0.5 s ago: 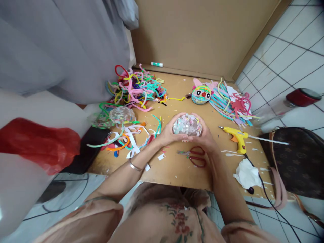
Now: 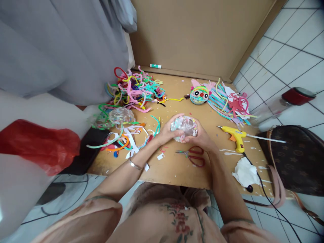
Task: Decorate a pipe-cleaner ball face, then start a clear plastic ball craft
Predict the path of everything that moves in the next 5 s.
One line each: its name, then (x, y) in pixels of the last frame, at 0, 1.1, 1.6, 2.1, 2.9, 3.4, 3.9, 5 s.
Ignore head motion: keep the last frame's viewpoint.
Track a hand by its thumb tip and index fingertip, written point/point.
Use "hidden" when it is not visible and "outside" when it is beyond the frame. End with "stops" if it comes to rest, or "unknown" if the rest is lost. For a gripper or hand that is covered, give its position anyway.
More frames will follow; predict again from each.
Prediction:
left hand: (183, 133)/(183, 115) (177, 117)/(183, 116) (177, 120)/(179, 115) (183, 129)/(184, 115) (179, 124)/(178, 120) (180, 124)/(178, 121) (177, 120)/(174, 122) (170, 115)/(168, 117)
right hand: (183, 140)/(186, 117) (181, 134)/(185, 113) (181, 138)/(184, 114) (180, 137)/(189, 113) (181, 138)/(188, 114) (178, 138)/(188, 114) (182, 137)/(200, 108) (183, 144)/(195, 111)

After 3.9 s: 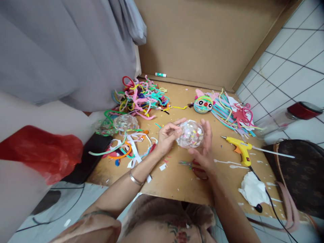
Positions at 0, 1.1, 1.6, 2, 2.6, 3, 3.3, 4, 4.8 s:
clear plastic ball with colorful residue: (190, 134) (186, 133) (185, 134) (188, 134) (193, 136) (194, 137) (199, 140) (192, 133) (198, 135)
left hand: (182, 131)/(179, 132) (175, 124)/(172, 126) (178, 127)/(174, 125) (177, 126)/(173, 127) (180, 128)/(176, 129) (180, 130)/(179, 131) (184, 135)/(183, 137) (182, 133)/(181, 135) (194, 136)/(194, 124)
right hand: (188, 149)/(205, 119) (188, 156)/(200, 122) (187, 152)/(196, 122) (193, 150)/(198, 123) (200, 141)/(201, 126) (205, 139)/(202, 126) (222, 136)/(202, 127) (186, 138)/(201, 125) (196, 144)/(201, 123)

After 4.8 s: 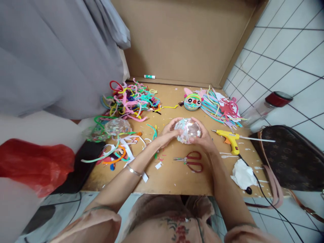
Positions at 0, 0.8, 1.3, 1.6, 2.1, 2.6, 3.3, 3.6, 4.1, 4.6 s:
clear plastic ball with colorful residue: (188, 130) (183, 131) (183, 132) (183, 132) (183, 132) (182, 133) (181, 133) stops
left hand: (184, 131)/(183, 121) (181, 137)/(176, 122) (181, 138)/(180, 121) (180, 138)/(180, 121) (181, 141)/(180, 122) (181, 138)/(180, 121) (180, 138)/(181, 122) (180, 133)/(181, 123) (171, 122)/(179, 124) (173, 123)/(181, 126)
right hand: (187, 139)/(190, 119) (181, 141)/(187, 123) (181, 144)/(186, 123) (181, 144)/(186, 123) (180, 145)/(187, 123) (179, 145)/(184, 123) (179, 146)/(183, 123) (192, 137)/(189, 116) (179, 147)/(185, 118) (175, 146)/(180, 123)

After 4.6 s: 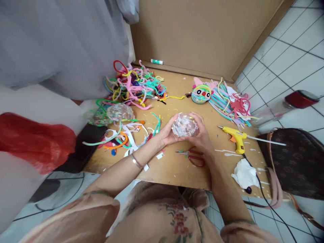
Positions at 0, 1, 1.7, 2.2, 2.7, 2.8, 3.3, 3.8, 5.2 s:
clear plastic ball with colorful residue: (184, 126) (186, 126) (187, 128) (187, 127) (184, 124) (186, 125) (186, 126) (180, 119) (183, 119)
left hand: (179, 114)/(187, 119) (177, 115)/(189, 121) (179, 117)/(186, 116) (179, 116)/(187, 115) (179, 116)/(182, 111) (181, 117)/(184, 112) (179, 115)/(184, 112) (178, 113)/(180, 109) (187, 122)/(179, 105)
right hand: (180, 138)/(187, 115) (185, 140)/(189, 118) (182, 140)/(189, 119) (182, 140)/(189, 120) (178, 139)/(188, 116) (179, 136)/(190, 117) (181, 140)/(191, 119) (184, 132)/(193, 117) (193, 127)/(187, 126)

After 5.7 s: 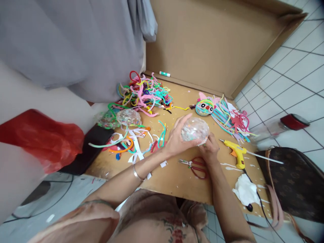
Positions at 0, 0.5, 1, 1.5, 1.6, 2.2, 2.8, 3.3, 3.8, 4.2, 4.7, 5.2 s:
clear plastic ball with colorful residue: (195, 131) (191, 131) (191, 131) (188, 130) (187, 130) (185, 131) (187, 133) (188, 133) (188, 135) (189, 136) (190, 136) (193, 137)
left hand: (202, 142)/(193, 114) (201, 141)/(192, 117) (197, 146)/(191, 118) (194, 138)/(184, 114) (191, 135)/(185, 116) (186, 127)/(185, 121) (179, 120)/(189, 124) (181, 121)/(189, 123) (182, 121)/(188, 123) (183, 121)/(189, 126) (182, 122)/(193, 125) unknown
right hand: (197, 139)/(196, 134) (193, 140)/(191, 136) (194, 139)/(190, 136) (197, 139)/(192, 137) (197, 139)/(193, 139) (197, 139)/(195, 142) (200, 139)/(199, 141) (199, 140)/(198, 143) (199, 141)/(200, 145) (200, 140)/(200, 145) (204, 136)/(202, 142) (204, 138)/(204, 140)

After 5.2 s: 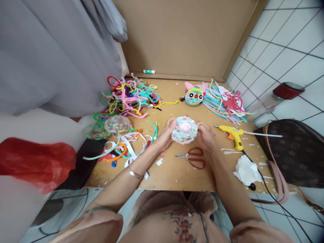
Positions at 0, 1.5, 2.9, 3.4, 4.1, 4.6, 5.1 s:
clear plastic ball with colorful residue: (184, 130) (178, 123) (184, 125) (184, 126) (182, 127) (180, 124) (176, 120)
right hand: (195, 128)/(196, 129) (193, 123)/(194, 129) (194, 122)/(195, 127) (194, 123)/(196, 127) (198, 123)/(196, 129) (199, 123)/(195, 119) (179, 133)/(187, 115)

